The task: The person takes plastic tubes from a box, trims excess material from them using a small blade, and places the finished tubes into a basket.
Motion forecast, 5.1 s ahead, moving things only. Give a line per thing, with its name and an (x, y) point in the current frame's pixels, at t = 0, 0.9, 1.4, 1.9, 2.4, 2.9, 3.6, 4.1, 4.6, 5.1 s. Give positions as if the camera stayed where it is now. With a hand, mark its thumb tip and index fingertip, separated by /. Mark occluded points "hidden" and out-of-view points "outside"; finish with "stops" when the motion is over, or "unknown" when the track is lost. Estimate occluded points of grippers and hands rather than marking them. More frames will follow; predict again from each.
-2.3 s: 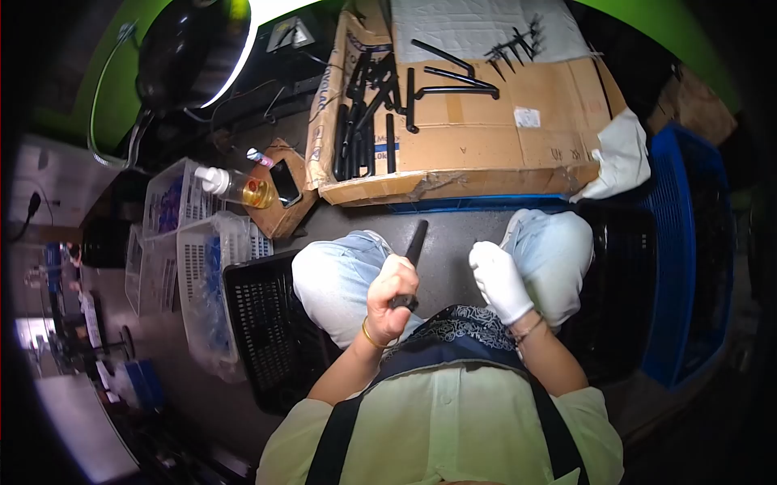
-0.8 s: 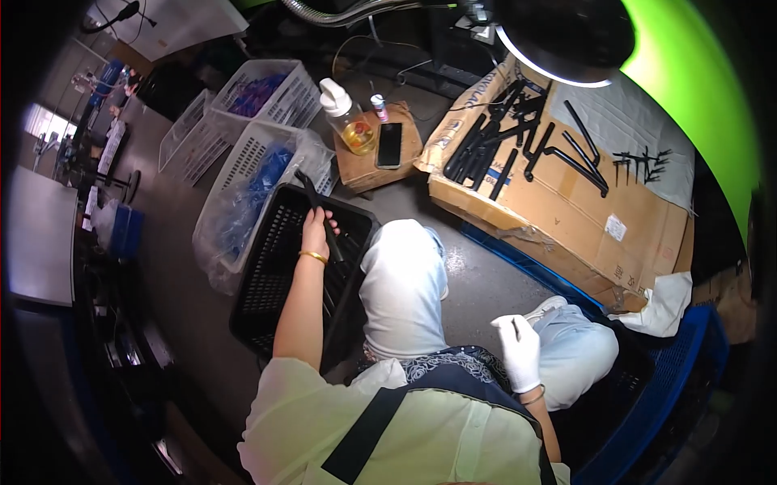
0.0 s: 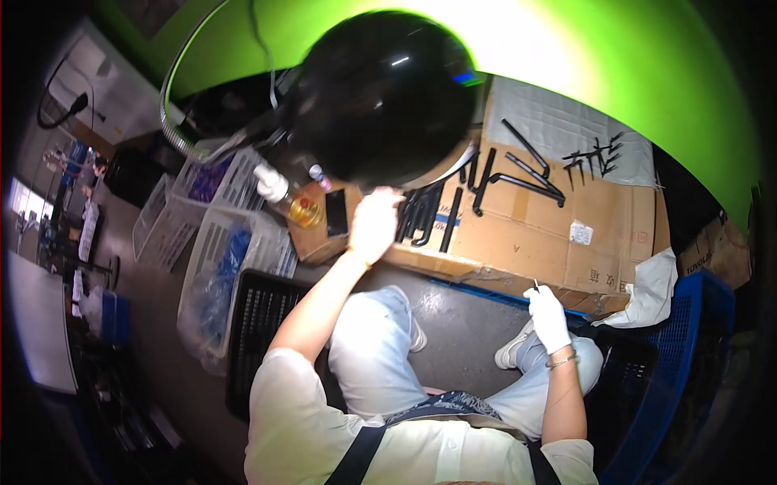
black bent plastic tube: hidden (519, 266) (496, 287) (501, 303) (506, 307) (496, 305) (494, 310) (492, 319) stops
small black trimming blade: (537, 285) (572, 287) (525, 357) (485, 380) (479, 375) (479, 371) (514, 368) (495, 371) (476, 373) (474, 374)
left hand: (391, 209)/(397, 200) (487, 264)/(494, 245) (511, 332)/(517, 318) (480, 332)/(503, 338) (484, 342)/(501, 346) (477, 342)/(494, 347) (484, 348)/(493, 345) (468, 343)/(489, 350) (471, 348)/(485, 348) (467, 353)/(474, 346)
right hand: (533, 296)/(528, 300) (561, 284)/(568, 268) (509, 344)/(504, 335) (491, 388)/(488, 390) (481, 386)/(483, 389) (478, 383)/(477, 386) (500, 367)/(506, 362) (500, 370)/(495, 372) (476, 386)/(477, 386) (474, 386)/(474, 385)

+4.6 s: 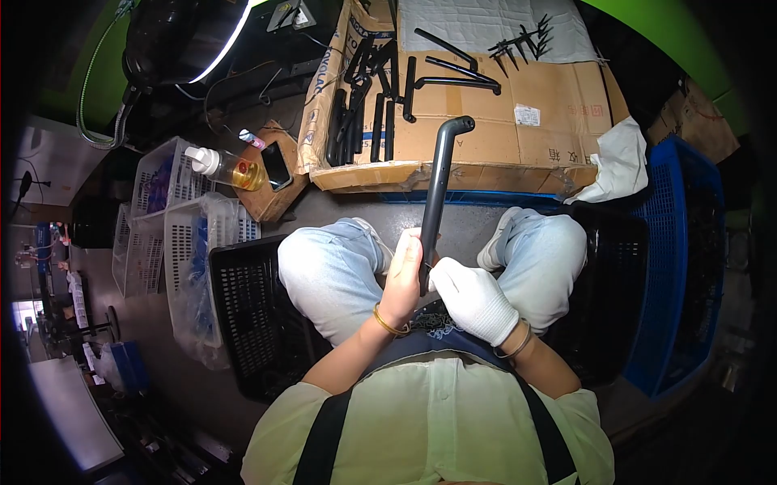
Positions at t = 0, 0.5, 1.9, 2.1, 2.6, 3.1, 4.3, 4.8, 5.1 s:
black bent plastic tube: (436, 201) (431, 200) (439, 200) (438, 198) (426, 198) (457, 257) (385, 315) stops
small black trimming blade: (432, 266) (430, 268) (432, 269) (433, 271) (431, 266) (525, 201) (475, 226) (434, 262) (435, 252)
left hand: (415, 238)/(434, 237) (414, 245)/(422, 239) (421, 261)/(423, 228) (421, 263)/(415, 226) (422, 261)/(413, 226) (417, 291)/(450, 286) (423, 268)/(432, 267) (431, 265)/(435, 263) (431, 274)/(434, 273)
right hand: (435, 280)/(440, 281) (434, 282)/(436, 281) (438, 286)/(440, 287) (439, 288)/(439, 288) (439, 279)/(443, 285) (505, 198)/(504, 194) (478, 245)/(468, 250) (444, 275)/(439, 279) (460, 251)/(455, 256)

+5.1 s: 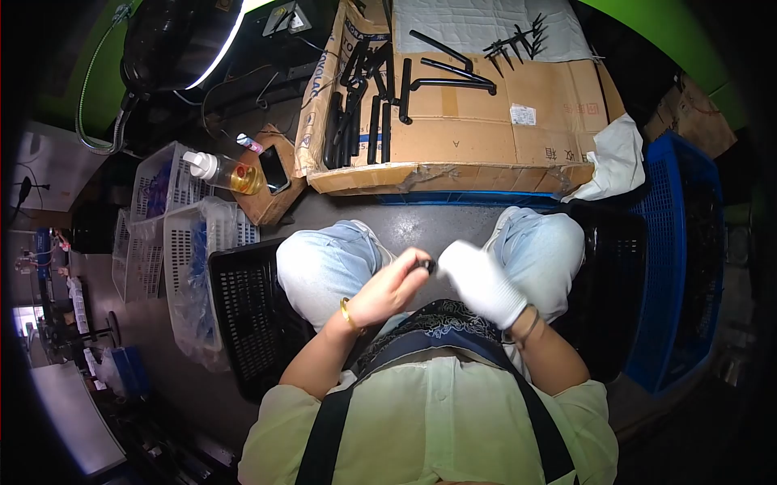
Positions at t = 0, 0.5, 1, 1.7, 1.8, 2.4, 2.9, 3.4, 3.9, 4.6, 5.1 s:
black bent plastic tube: (382, 318) (404, 250) (406, 246) (396, 250) (388, 255) (388, 263) (251, 249) hidden hidden hidden hidden
black bent plastic tube: (373, 131) (373, 131) (373, 131) (373, 131) (373, 131) (373, 131) (373, 131) (373, 131) (373, 131) (366, 122) (422, 180)
small black trimming blade: (431, 252) (433, 235) (412, 256) (433, 239) (410, 244) hidden hidden (440, 267) (474, 187) (473, 166) (501, 188)
left hand: (429, 274)/(431, 273) (401, 229)/(407, 229) (404, 258)/(405, 255) (377, 265)/(391, 257) (385, 263)/(397, 258) (338, 205)/(369, 212) (230, 237)/(245, 220) (313, 364)/(302, 366) (231, 238)/(221, 227) (369, 137)/(357, 135) (389, 189)/(388, 163)
right hand: (457, 251)/(452, 256) (440, 247)/(426, 255) (418, 286)/(418, 277) (417, 252)/(416, 248) (395, 255)/(401, 250) (404, 318)/(422, 312) (430, 279)/(426, 282) (429, 271)/(427, 281) (473, 196)/(470, 201) (476, 172)/(477, 173) (483, 182)/(471, 179)

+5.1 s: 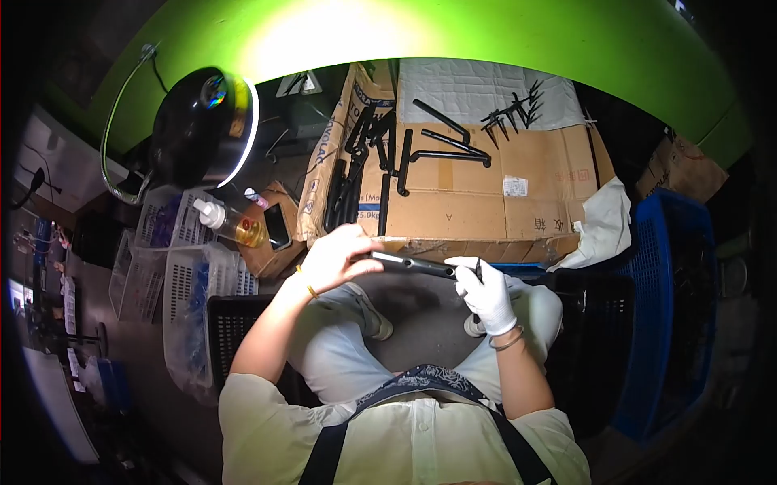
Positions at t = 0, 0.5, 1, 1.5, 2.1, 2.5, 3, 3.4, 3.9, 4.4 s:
black bent plastic tube: (407, 263) (386, 254) (405, 273) (407, 273) (406, 275) (418, 286) (412, 288) (419, 290) (421, 295) (428, 330)
small black trimming blade: (478, 270) (435, 326) (404, 343) (403, 345) (403, 342) (436, 309) (415, 336) (412, 334) (415, 335) (503, 283)
left hand: (378, 268)/(378, 245) (395, 286)/(406, 269) (392, 308)/(417, 297) (392, 311)/(417, 301) (392, 309)/(416, 303) (422, 334)/(416, 316) (396, 320)/(412, 308) (402, 329)/(412, 313) (406, 332)/(407, 313) (404, 349)/(428, 357)
right hand: (462, 266)/(452, 262) (436, 331)/(425, 340) (407, 351)/(409, 361) (406, 351)/(407, 364) (404, 351)/(406, 361) (415, 313)/(425, 305) (421, 344)/(416, 348) (419, 343)/(417, 348) (418, 344)/(418, 349) (491, 281)/(495, 271)

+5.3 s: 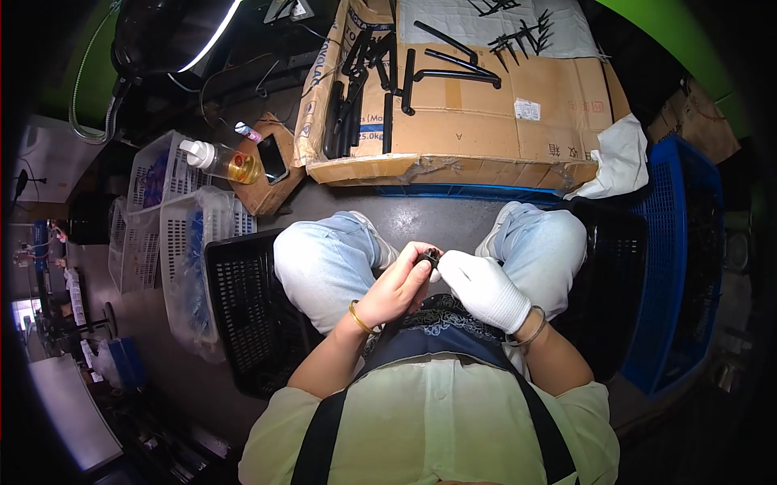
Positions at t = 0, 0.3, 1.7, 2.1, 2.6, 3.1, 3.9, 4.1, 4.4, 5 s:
black bent plastic tube: (398, 306) (393, 313) (413, 248) (402, 244) (393, 260) (378, 273) (290, 317) hidden hidden hidden
small black trimming blade: (438, 259) hidden (414, 266) (415, 270) (416, 251) (423, 257) (431, 265) (431, 265) (449, 218) (482, 161)
left hand: (427, 264)/(437, 258) (431, 276)/(439, 271) (406, 271)/(409, 268) (411, 275)/(407, 268) (380, 262)/(407, 263) (325, 207)/(347, 228) (280, 316)/(281, 313) (310, 344)/(300, 344) (239, 272)/(225, 266) (388, 143)/(371, 134)
right hand: (446, 271)/(443, 277) (460, 258)/(457, 263) (420, 293)/(418, 288) (423, 284)/(418, 297) (397, 260)/(401, 254) (407, 323)/(411, 300) (419, 267)/(415, 267) (419, 267)/(418, 269) (436, 222)/(443, 222) (472, 158)/(478, 159)

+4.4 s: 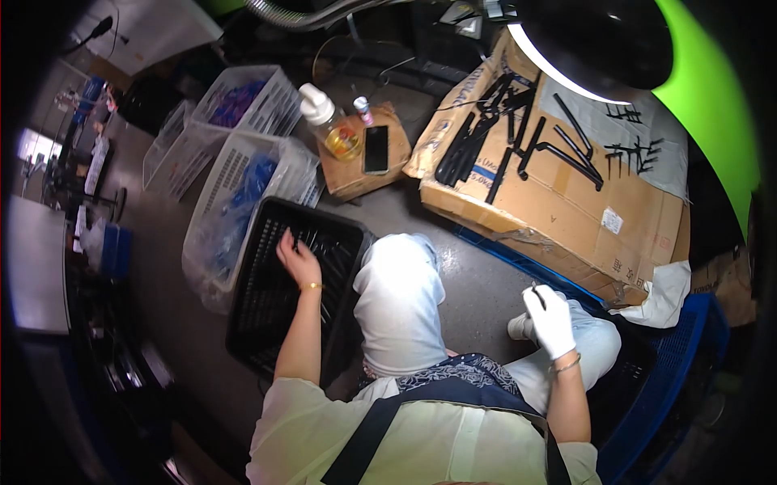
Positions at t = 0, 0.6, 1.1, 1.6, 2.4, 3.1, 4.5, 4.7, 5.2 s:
black bent plastic tube: (499, 175) (497, 170) (549, 215) (547, 252) (550, 284) (548, 286) (532, 276) stops
small black trimming blade: (539, 297) (583, 261) (603, 258) (582, 280) (529, 328) (522, 328) hidden (501, 343) (498, 345)
left hand: (299, 244)/(288, 231) (491, 193)/(478, 177) (533, 226)/(527, 232) (546, 290)/(546, 264) (527, 304)/(538, 301) (524, 311)/(533, 303) (512, 297)/(531, 302) stops
right hand: (529, 295)/(531, 297) (579, 255)/(579, 257) (596, 252)/(598, 242) (558, 315)/(550, 306) (533, 341)/(521, 343) (525, 339)/(516, 347) (521, 352)/(514, 361) (502, 360)/(502, 358) (499, 359)/(497, 356)

